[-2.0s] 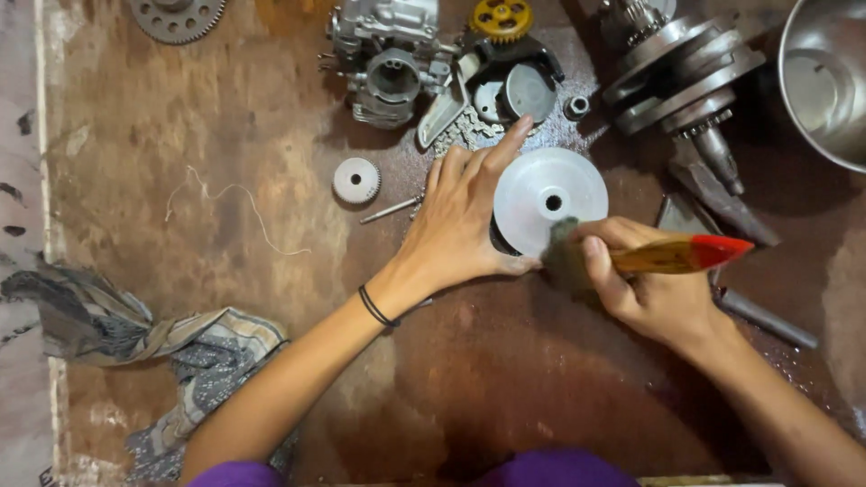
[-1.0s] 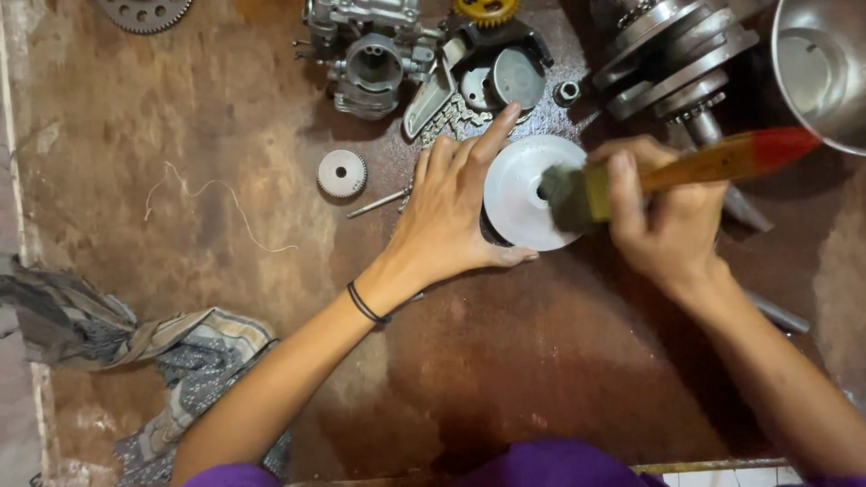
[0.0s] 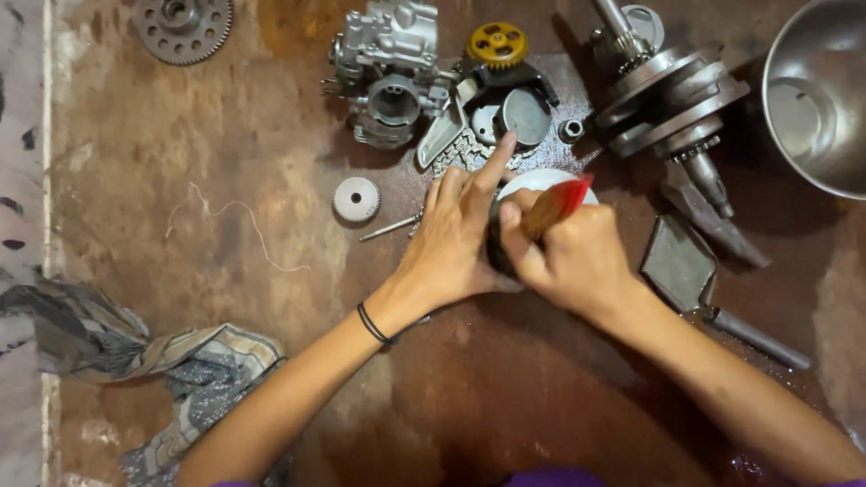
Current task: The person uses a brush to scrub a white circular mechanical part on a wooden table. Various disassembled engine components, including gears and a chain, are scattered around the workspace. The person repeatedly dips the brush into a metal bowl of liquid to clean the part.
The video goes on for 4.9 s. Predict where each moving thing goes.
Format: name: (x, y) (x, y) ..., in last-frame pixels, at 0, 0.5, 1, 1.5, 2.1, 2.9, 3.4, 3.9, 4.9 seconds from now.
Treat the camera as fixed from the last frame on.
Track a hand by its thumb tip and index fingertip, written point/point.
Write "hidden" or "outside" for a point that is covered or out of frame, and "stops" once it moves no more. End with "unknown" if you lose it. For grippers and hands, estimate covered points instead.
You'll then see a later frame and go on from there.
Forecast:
wooden paintbrush with red tip: (548, 211) (599, 149) (609, 105) (576, 97) (627, 192) (640, 149) (591, 265) (599, 252) (563, 149)
right hand: (518, 198)/(530, 211) (541, 164)/(549, 178) (571, 138)/(567, 135) (543, 136)/(558, 135) (577, 200)/(581, 214) (597, 160)/(599, 168) (600, 247)/(551, 211) (599, 254)/(562, 209) (540, 201)/(574, 192)

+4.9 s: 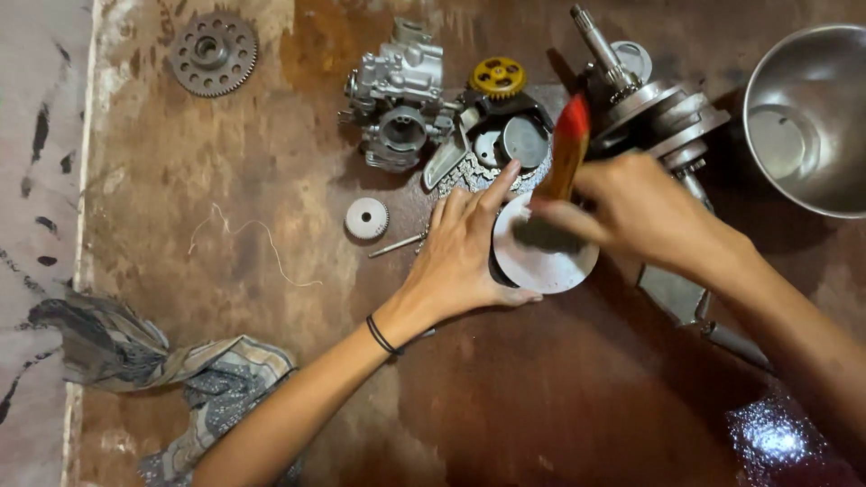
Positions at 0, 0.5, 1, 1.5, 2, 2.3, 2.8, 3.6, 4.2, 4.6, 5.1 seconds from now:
wooden paintbrush with red tip: (559, 176) (597, 223) (606, 252) (574, 201) (557, 151) (540, 179) (580, 159) (602, 189) (535, 205) (578, 144) (565, 145)
left hand: (533, 305)/(512, 167) (534, 307)/(509, 165) (528, 304)/(505, 166) (532, 305)/(506, 166) (530, 305)/(494, 163) (529, 305)/(493, 165) (529, 306)/(502, 169) (531, 309)/(503, 168) (522, 312)/(500, 176) (526, 312)/(500, 173) (527, 311)/(496, 170)
right hand: (539, 223)/(571, 215) (573, 251)/(566, 237) (575, 266)/(570, 252) (544, 234)/(567, 221) (521, 190)/(549, 195) (517, 225)/(563, 228) (530, 204)/(551, 205) (560, 245)/(586, 239) (516, 221)/(556, 225) (538, 182)/(574, 203) (526, 184)/(571, 194)

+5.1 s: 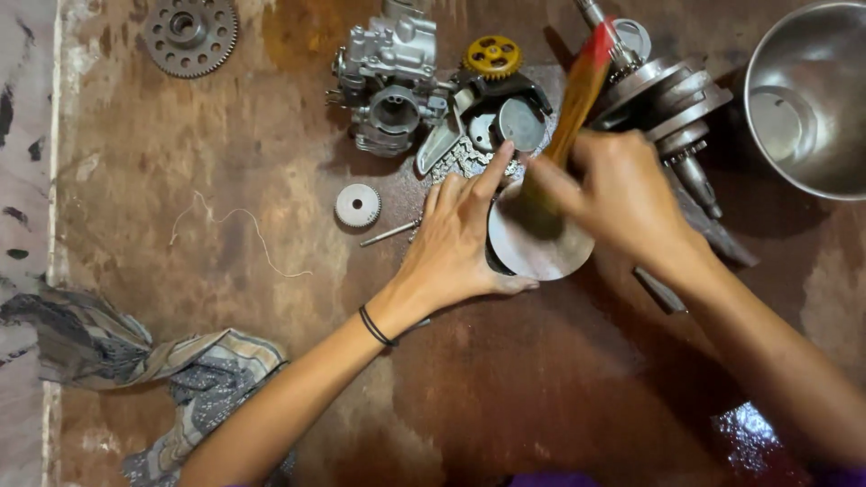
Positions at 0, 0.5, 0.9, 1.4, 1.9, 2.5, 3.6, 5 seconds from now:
wooden paintbrush with red tip: (570, 124) (561, 129) (558, 137) (557, 131) (590, 138) (604, 123) (539, 159) (628, 231)
left hand: (527, 294)/(500, 148) (528, 295)/(504, 151) (527, 293)/(501, 148) (527, 291)/(500, 149) (528, 294)/(505, 148) (530, 296)/(505, 154) (529, 293)/(493, 150) (530, 295)/(520, 191)
right hand: (530, 164)/(574, 176) (532, 171)/(580, 189) (535, 177)/(586, 190) (524, 185)/(561, 200) (551, 189)/(591, 204) (563, 156)/(585, 160) (512, 198)/(552, 202) (590, 244)/(588, 232)

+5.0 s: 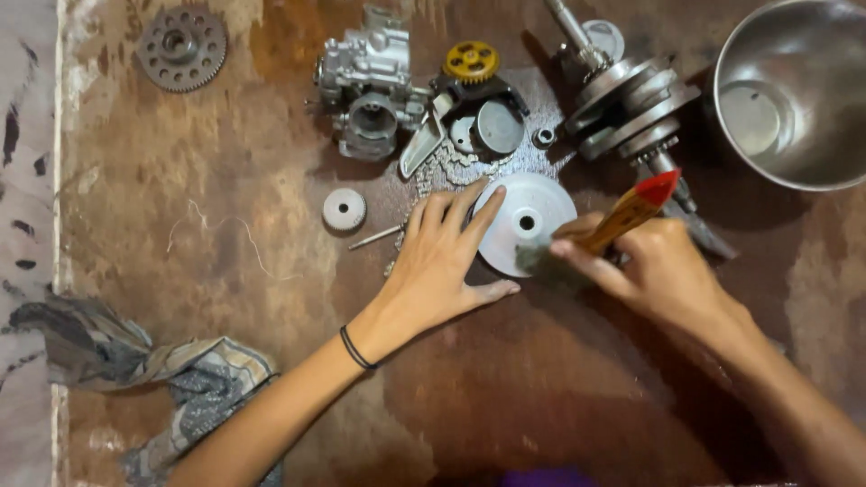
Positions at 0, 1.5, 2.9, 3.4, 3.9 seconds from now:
wooden paintbrush with red tip: (605, 230) (652, 189) (516, 181) (514, 216) (477, 211)
left hand: (513, 294)/(498, 193) (507, 335)/(504, 272) (503, 333)/(499, 271) (502, 336)/(498, 273) (523, 358)/(496, 277)
right hand: (569, 244)/(568, 232) (588, 204)/(591, 194) (496, 193)/(537, 186) (511, 218)/(518, 191) (475, 229)/(497, 212)

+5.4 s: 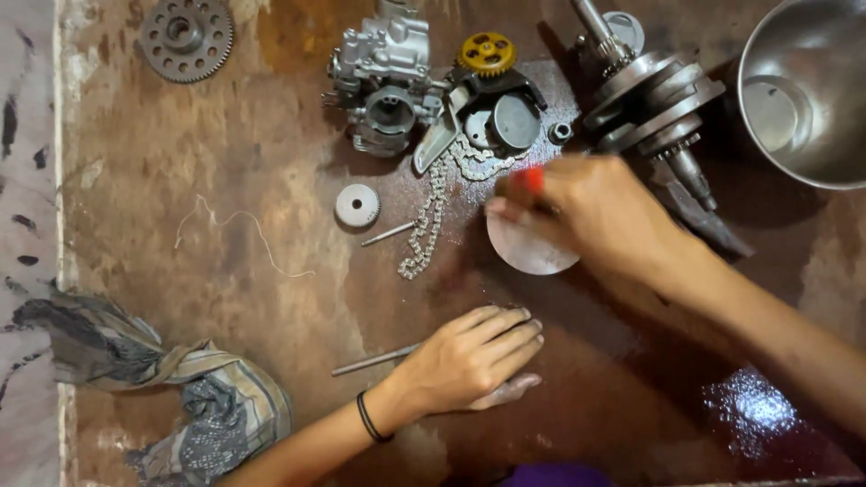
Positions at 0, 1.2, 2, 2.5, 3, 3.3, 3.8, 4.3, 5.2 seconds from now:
wooden paintbrush with red tip: (525, 192) (643, 222) (630, 213) (650, 213) (633, 263) (648, 211) (654, 228) (556, 189) (539, 204)
long metal rod: (382, 358) (391, 279) (411, 197) (433, 211) (433, 221) stops
left hand: (532, 381)/(533, 340) (409, 307)/(398, 263) (422, 209)/(404, 195) (440, 186)/(420, 179) (511, 300)/(505, 266) (517, 317)/(519, 275) stops
right hand: (497, 225)/(514, 211) (582, 243)/(577, 220) (579, 221)/(579, 201) (586, 227)/(586, 205) (572, 255)/(579, 234) (575, 227)/(579, 210) (595, 227)/(597, 212) (532, 203)/(551, 188) (506, 217)/(517, 203)

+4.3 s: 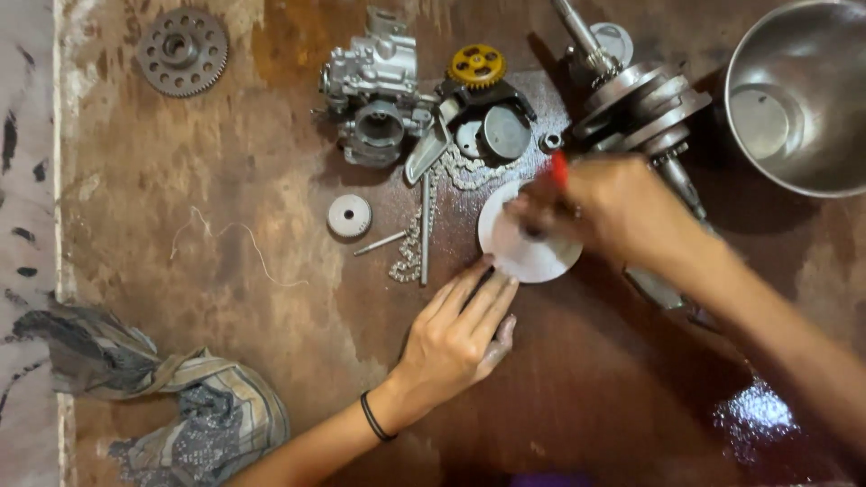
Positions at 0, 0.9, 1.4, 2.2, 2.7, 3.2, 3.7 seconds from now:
wooden paintbrush with red tip: (547, 193) (529, 209) (584, 222) (575, 186) (504, 161) (551, 154) (522, 168)
left hand: (506, 321)/(509, 281) (507, 321)/(509, 278) (506, 323)/(508, 278) (512, 327)/(512, 283) (537, 372)/(541, 318) (539, 376)/(543, 311) (537, 372)/(545, 311)
right hand: (523, 208)/(542, 193) (496, 222)/(508, 208) (539, 237)/(544, 217) (540, 203)/(553, 194) (481, 201)/(502, 187) (513, 193)/(522, 180) (490, 212)/(515, 202)

